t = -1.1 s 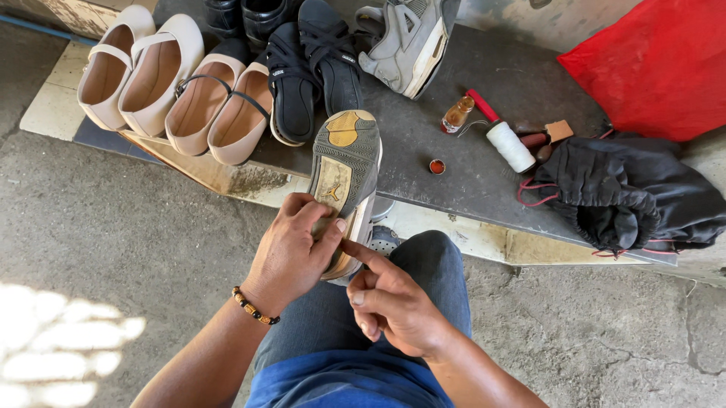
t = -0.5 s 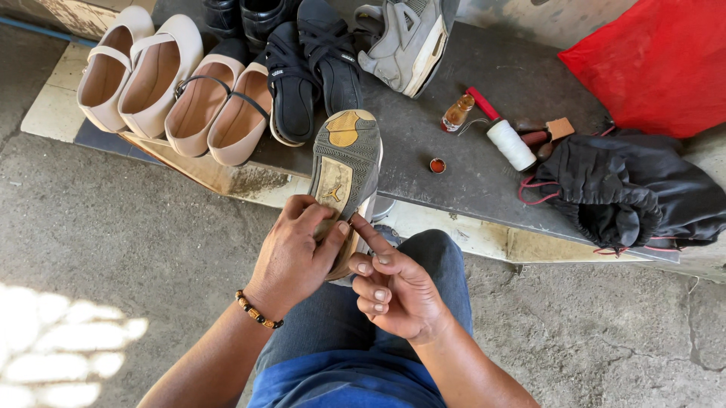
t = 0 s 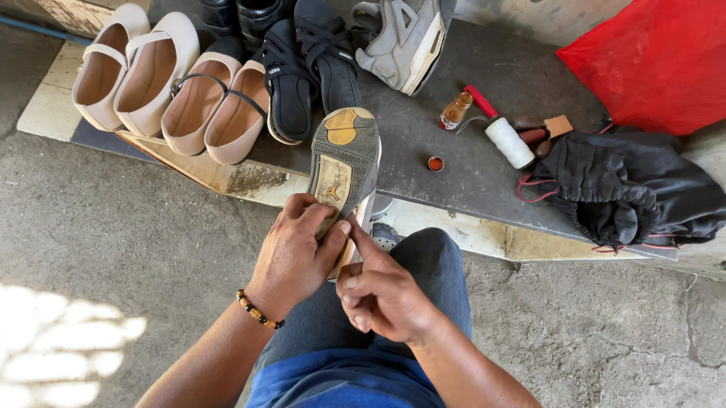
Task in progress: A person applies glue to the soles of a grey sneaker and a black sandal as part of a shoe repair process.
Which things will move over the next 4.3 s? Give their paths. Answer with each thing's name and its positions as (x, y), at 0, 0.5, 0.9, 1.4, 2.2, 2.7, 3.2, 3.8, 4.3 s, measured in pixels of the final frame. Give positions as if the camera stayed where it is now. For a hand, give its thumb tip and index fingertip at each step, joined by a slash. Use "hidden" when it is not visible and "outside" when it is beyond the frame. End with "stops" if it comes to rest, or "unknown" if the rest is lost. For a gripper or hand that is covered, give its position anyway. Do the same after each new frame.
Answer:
grey sneaker: (344, 188) (343, 189) (343, 187) (345, 188) (336, 194) (394, 158) outside (525, 31) (513, 43)
left hand: (344, 233)/(338, 222) (341, 231)/(337, 223) (341, 231)/(335, 224) (343, 233)/(337, 227) (319, 230)/(315, 219) (320, 195)/(342, 179) (337, 203)/(351, 208) (350, 228)/(356, 230) (352, 231)/(356, 233)
right hand: (346, 290)/(338, 222) (334, 318)/(339, 242) (334, 335)/(327, 270) (342, 337)/(323, 284) (363, 256)/(378, 217) (445, 219)/(488, 162) (629, 14)/outside (547, 38)/outside (528, 68)/(564, 42)

